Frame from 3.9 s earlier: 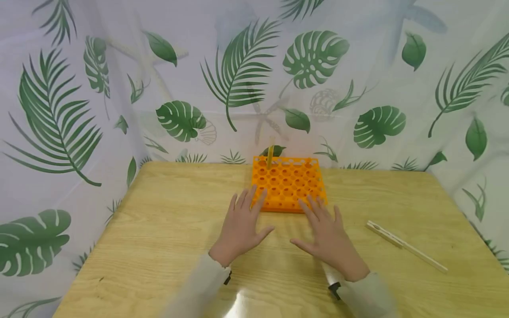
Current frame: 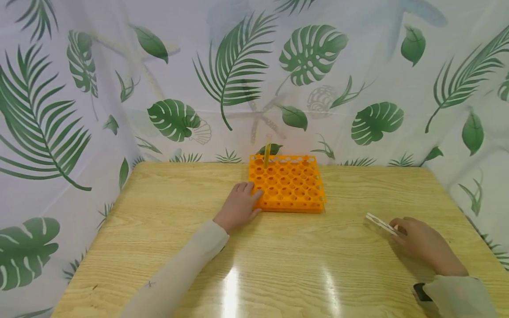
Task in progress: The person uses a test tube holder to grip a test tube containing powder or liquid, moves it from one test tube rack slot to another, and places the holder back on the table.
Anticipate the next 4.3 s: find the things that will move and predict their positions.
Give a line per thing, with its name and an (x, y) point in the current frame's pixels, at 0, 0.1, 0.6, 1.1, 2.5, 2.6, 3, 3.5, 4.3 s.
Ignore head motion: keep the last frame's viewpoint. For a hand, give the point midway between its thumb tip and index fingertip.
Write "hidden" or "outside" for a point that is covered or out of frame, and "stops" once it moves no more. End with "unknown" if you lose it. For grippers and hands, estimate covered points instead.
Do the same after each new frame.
wooden test tube holder: (391, 230) (391, 229) (389, 226) (388, 225) (390, 212) (388, 212) (387, 211) (388, 196) (386, 160)
right hand: (386, 226) (386, 225) (384, 223) (383, 223) (384, 214) (385, 217) (385, 217) (387, 204) (392, 171)

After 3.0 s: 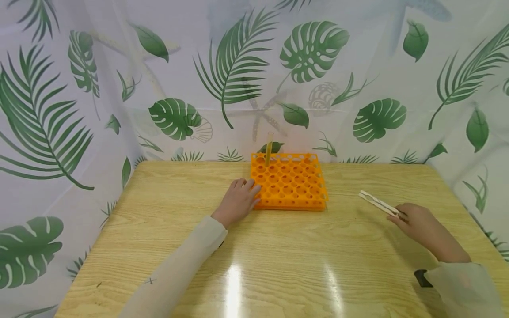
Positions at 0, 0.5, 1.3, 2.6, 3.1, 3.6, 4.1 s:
wooden test tube holder: (388, 208) (388, 195) (389, 157) (323, 115) (302, 119) (292, 126) (290, 130)
right hand: (388, 215) (389, 202) (395, 169) (332, 127) (310, 129) (303, 136) (297, 136)

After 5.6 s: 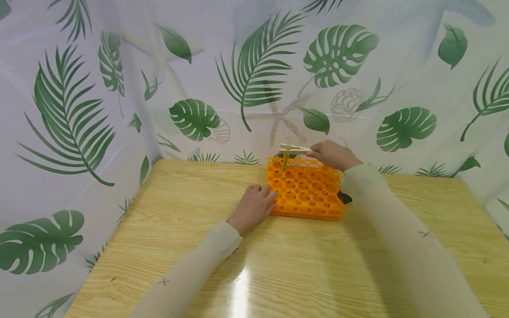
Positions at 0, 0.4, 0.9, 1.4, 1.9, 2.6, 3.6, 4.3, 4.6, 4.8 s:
wooden test tube holder: (303, 150) (302, 155) (301, 159) (301, 162) (300, 162) (300, 164) (297, 162) (297, 158) stops
right hand: (314, 159) (313, 162) (312, 166) (310, 168) (310, 169) (310, 170) (308, 167) (309, 164) stops

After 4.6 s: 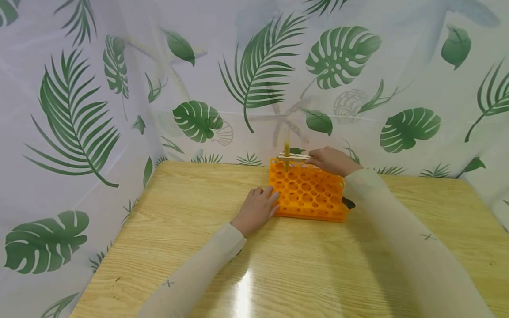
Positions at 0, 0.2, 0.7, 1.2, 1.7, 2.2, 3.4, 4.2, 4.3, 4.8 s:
wooden test tube holder: (301, 157) (302, 157) (304, 155) (307, 155) (315, 154) (321, 157) (337, 162) (345, 168) (346, 169) (348, 172)
test tube with yellow contents: (286, 151) (287, 151) (289, 149) (292, 148) (299, 148) (306, 149) (321, 154) (330, 159) (330, 160) (333, 163)
right hand: (313, 164) (314, 164) (315, 163) (320, 162) (326, 162) (332, 164) (346, 170) (355, 175) stops

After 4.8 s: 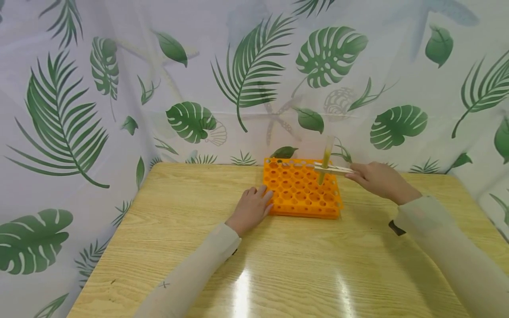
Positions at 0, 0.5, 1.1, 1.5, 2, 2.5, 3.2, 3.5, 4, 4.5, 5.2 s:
wooden test tube holder: (340, 170) (343, 173) (343, 177) (343, 179) (341, 183) (340, 186) stops
test tube with yellow contents: (325, 161) (327, 163) (327, 167) (327, 169) (325, 173) (325, 176) stops
right hand: (348, 175) (353, 179) (351, 182) (351, 184) (348, 188) (348, 191) (346, 190) (347, 192) (345, 193) (343, 191) (347, 194)

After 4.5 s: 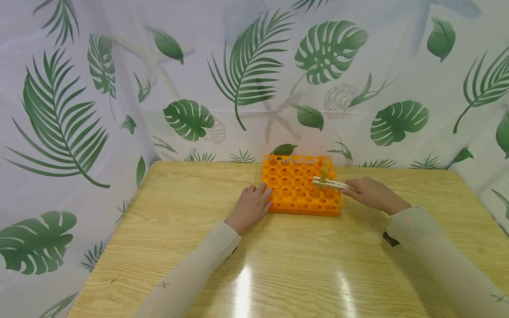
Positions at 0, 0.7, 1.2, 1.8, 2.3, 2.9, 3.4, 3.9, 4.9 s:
wooden test tube holder: (340, 185) (340, 184) (339, 185) (340, 185) (340, 183) (342, 179) (343, 176) (343, 174) (345, 168)
right hand: (343, 188) (347, 192) (347, 192) (348, 191) (348, 189) (349, 187) (349, 184) (348, 182) (349, 176)

